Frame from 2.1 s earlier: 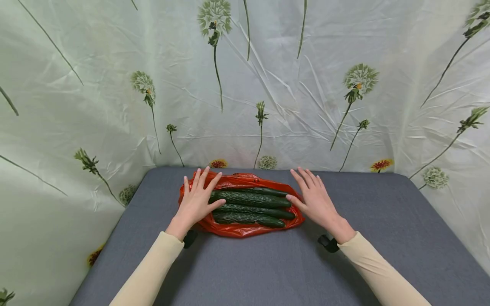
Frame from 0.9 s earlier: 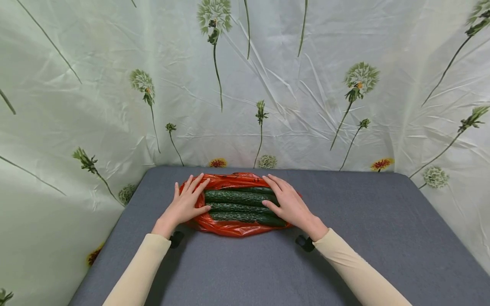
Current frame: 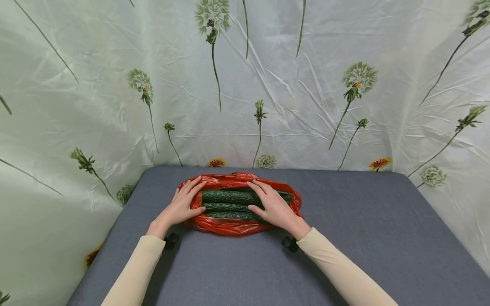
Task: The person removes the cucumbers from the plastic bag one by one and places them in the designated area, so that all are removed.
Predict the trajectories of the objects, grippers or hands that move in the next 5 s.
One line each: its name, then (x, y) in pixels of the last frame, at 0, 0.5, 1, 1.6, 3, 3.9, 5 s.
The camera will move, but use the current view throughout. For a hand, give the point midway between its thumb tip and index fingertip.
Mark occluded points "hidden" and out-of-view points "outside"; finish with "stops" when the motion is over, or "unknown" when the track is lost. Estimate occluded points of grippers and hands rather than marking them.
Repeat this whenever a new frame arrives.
long green cucumber: (243, 197) (243, 197) (243, 197) (243, 197) (245, 196) (256, 194) (276, 187)
right hand: (245, 195) (236, 198) (232, 199) (230, 199) (238, 196) (250, 193) (273, 187)

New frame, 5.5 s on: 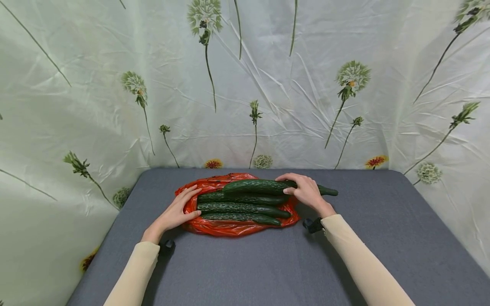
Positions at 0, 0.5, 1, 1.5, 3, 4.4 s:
long green cucumber: (280, 187) (288, 184) (295, 182) (303, 181) (331, 180) (339, 178)
right hand: (277, 186) (285, 185) (293, 183) (300, 182) (326, 180) (334, 178)

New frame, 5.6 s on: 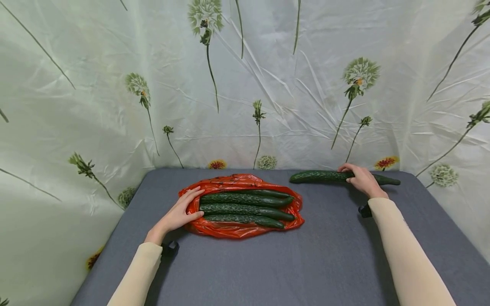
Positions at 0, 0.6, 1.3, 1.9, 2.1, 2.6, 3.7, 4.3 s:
right hand: (342, 176) (340, 177) (340, 176) (336, 175) (334, 177) (327, 178) (299, 186) (288, 188)

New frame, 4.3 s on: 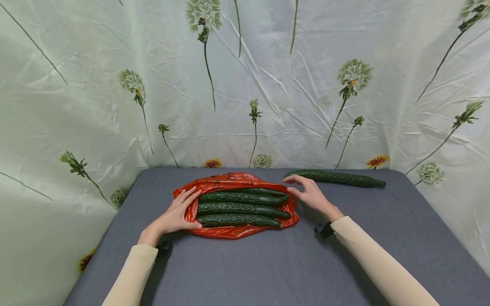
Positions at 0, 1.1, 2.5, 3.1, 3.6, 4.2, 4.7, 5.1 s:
right hand: (284, 186) (259, 199) (229, 217) (226, 220) (223, 222) (223, 222) (225, 219) (226, 216)

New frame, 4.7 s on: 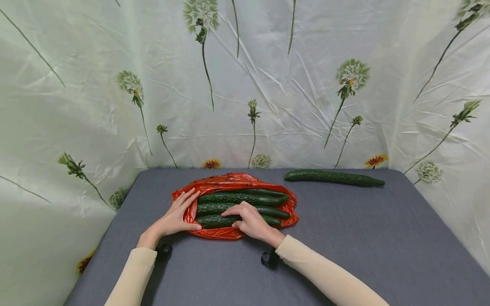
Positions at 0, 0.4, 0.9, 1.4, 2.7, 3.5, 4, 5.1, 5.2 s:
long green cucumber: (237, 220) (239, 217) (243, 214) (246, 213) (260, 209) (266, 207) (270, 205) (282, 199) (284, 198)
right hand: (224, 220) (225, 217) (232, 213) (238, 211) (253, 207) (259, 205) (264, 203) (276, 198) (277, 198)

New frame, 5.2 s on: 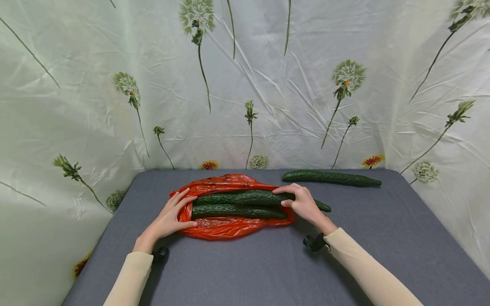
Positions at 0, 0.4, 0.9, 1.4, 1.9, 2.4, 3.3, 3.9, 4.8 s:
long green cucumber: (281, 199) (288, 196) (295, 193) (303, 190) (310, 189) (316, 188) (327, 187) (334, 187) (340, 186)
right hand: (275, 198) (281, 195) (289, 192) (296, 189) (303, 188) (310, 187) (321, 185) (328, 186) (333, 184)

